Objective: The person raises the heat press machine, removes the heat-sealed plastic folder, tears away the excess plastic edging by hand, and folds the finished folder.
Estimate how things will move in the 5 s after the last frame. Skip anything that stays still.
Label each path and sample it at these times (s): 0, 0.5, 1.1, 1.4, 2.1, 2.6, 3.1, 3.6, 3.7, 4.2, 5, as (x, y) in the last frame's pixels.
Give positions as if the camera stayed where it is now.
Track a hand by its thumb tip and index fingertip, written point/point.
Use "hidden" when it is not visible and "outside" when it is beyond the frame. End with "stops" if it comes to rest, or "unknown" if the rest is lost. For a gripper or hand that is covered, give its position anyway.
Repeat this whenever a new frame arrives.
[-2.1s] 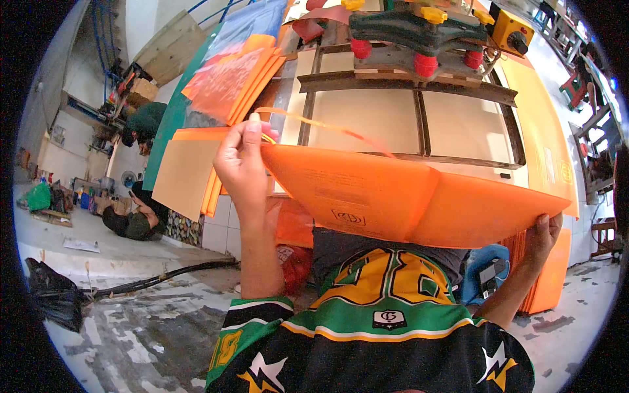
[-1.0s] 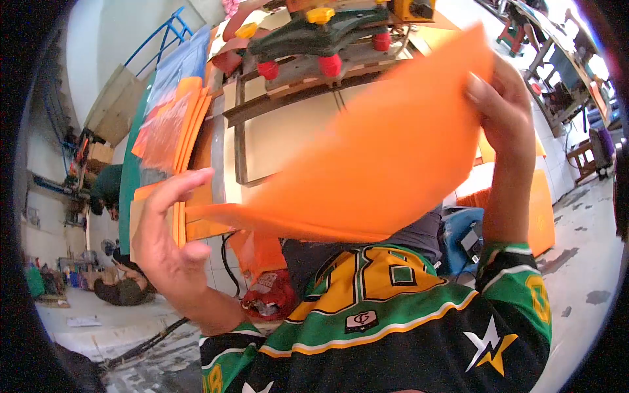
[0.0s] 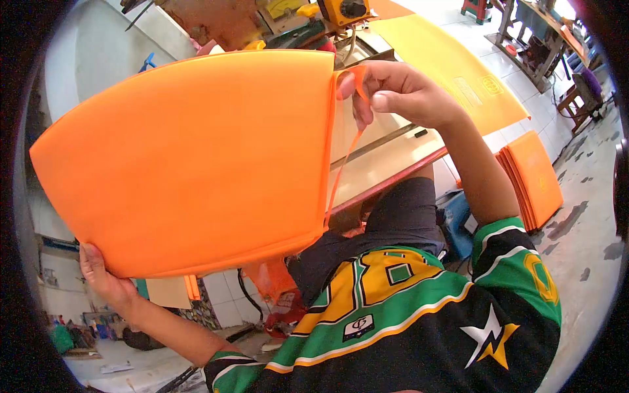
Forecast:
orange plastic folder with gold lettering: (197, 167) (149, 212) (131, 231) (141, 221) (141, 206) (120, 229) (122, 216) (119, 212) (119, 213) (116, 217) (94, 226)
orange plastic edging strip: (352, 138) (361, 154) (366, 154) (349, 209) (302, 210) (354, 166) (345, 138) (320, 128) (328, 123) (297, 174) (403, 154)
left hand: (87, 246)/(88, 229) (66, 273)/(70, 261) (72, 293)/(75, 278) (71, 286)/(74, 272) (71, 279)/(75, 264) (71, 289)/(74, 280) (69, 284)/(70, 272) (66, 287)/(69, 273) (67, 287)/(69, 274) (64, 283)/(66, 271) (72, 311)/(72, 299)
right hand: (385, 95)/(342, 98) (388, 153)/(391, 162) (421, 140)/(407, 127) (331, 198)/(314, 169) (324, 178)/(321, 176) (402, 157)/(404, 157) (400, 149)/(397, 145) (358, 132)/(371, 64) (349, 156)/(344, 86) (298, 212)/(273, 156) (423, 134)/(415, 132)

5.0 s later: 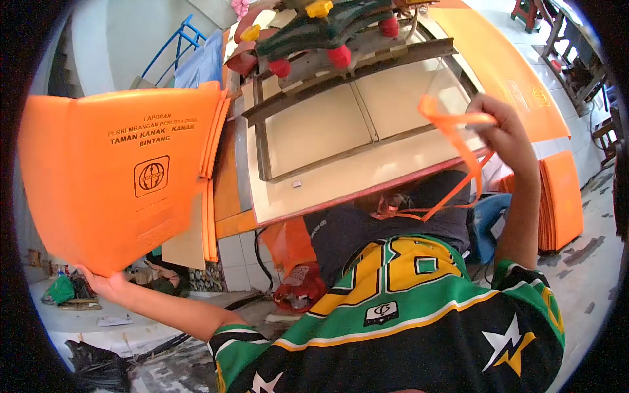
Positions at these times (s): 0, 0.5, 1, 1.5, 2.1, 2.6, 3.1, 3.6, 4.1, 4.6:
orange plastic folder with gold lettering: (113, 177) (125, 184) (134, 185) (141, 180) (216, 229) (208, 267) (309, 298) (328, 196) (369, 161) (367, 155)
orange plastic edging strip: (457, 142) (398, 212) (404, 208) hidden hidden hidden hidden hidden hidden hidden
left hand: (77, 264)/(79, 251) (78, 275)/(76, 263) (80, 275)/(78, 263) (82, 271)/(82, 257) (148, 256)/(151, 238) (192, 254)/(208, 241) (251, 272)/(280, 262) (276, 234)/(306, 221) (337, 203)/(331, 187) (339, 195)/(326, 183)
right hand: (480, 127)/(472, 124) (414, 180)/(408, 169) (404, 204)/(399, 187) (410, 198)/(401, 180) (368, 199)/(353, 176) (337, 250)/(323, 185) (346, 295)/(307, 213) (408, 159)/(392, 131) (423, 116)/(414, 110) (419, 125)/(414, 103)

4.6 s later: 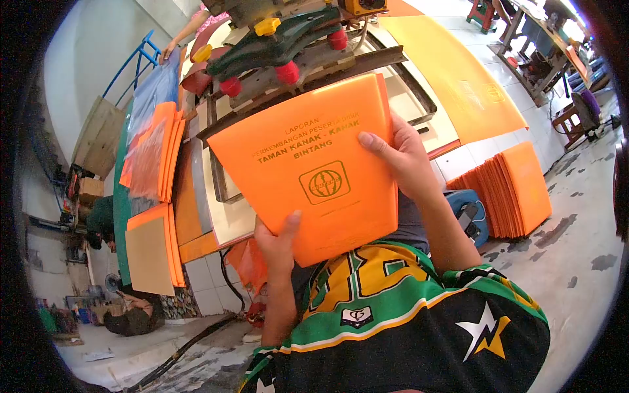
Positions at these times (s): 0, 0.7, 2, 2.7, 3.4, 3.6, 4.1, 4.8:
orange plastic folder with gold lettering: (316, 169) (316, 189) (327, 193) (334, 193) (342, 194) (343, 195) (344, 197) (361, 191)
left hand: (293, 210)/(281, 200) (273, 201)/(259, 189) (288, 189)/(278, 175) (299, 194)/(284, 182) (310, 199)/(285, 183) (311, 196)/(285, 184) (307, 198)/(286, 187) (296, 199)/(280, 182)
right hand: (365, 135)/(360, 115) (356, 150)/(355, 133) (389, 132)/(397, 121) (398, 138)/(401, 135) (408, 136)/(406, 134) (411, 137)/(413, 142) (413, 137)/(404, 134) (406, 135)/(401, 131)

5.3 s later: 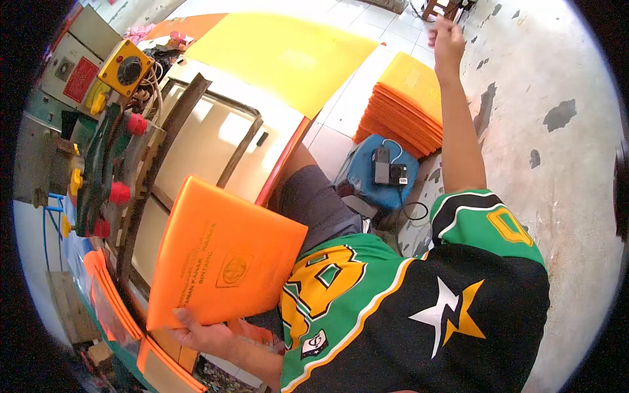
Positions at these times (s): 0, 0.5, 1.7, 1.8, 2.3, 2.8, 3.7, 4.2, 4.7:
orange plastic folder with gold lettering: (224, 255) (199, 289) (204, 294) (203, 294) (201, 299) (197, 308) (194, 319) stops
left hand: (175, 308)/(164, 300) (160, 338)/(143, 331) (182, 333)/(173, 328) (181, 333)/(173, 326) (181, 333)/(175, 329) (180, 333)/(174, 328) (180, 332)/(174, 327) (183, 329)/(173, 322) (185, 323)/(172, 315)
right hand: (438, 18)/(436, 25) (405, 89)/(408, 87) (179, 172)/(165, 157) (160, 218)/(153, 210) (156, 243)/(152, 237) (148, 245)/(140, 243) (150, 285)/(145, 285) (155, 313)/(150, 317) (148, 328)/(142, 332)

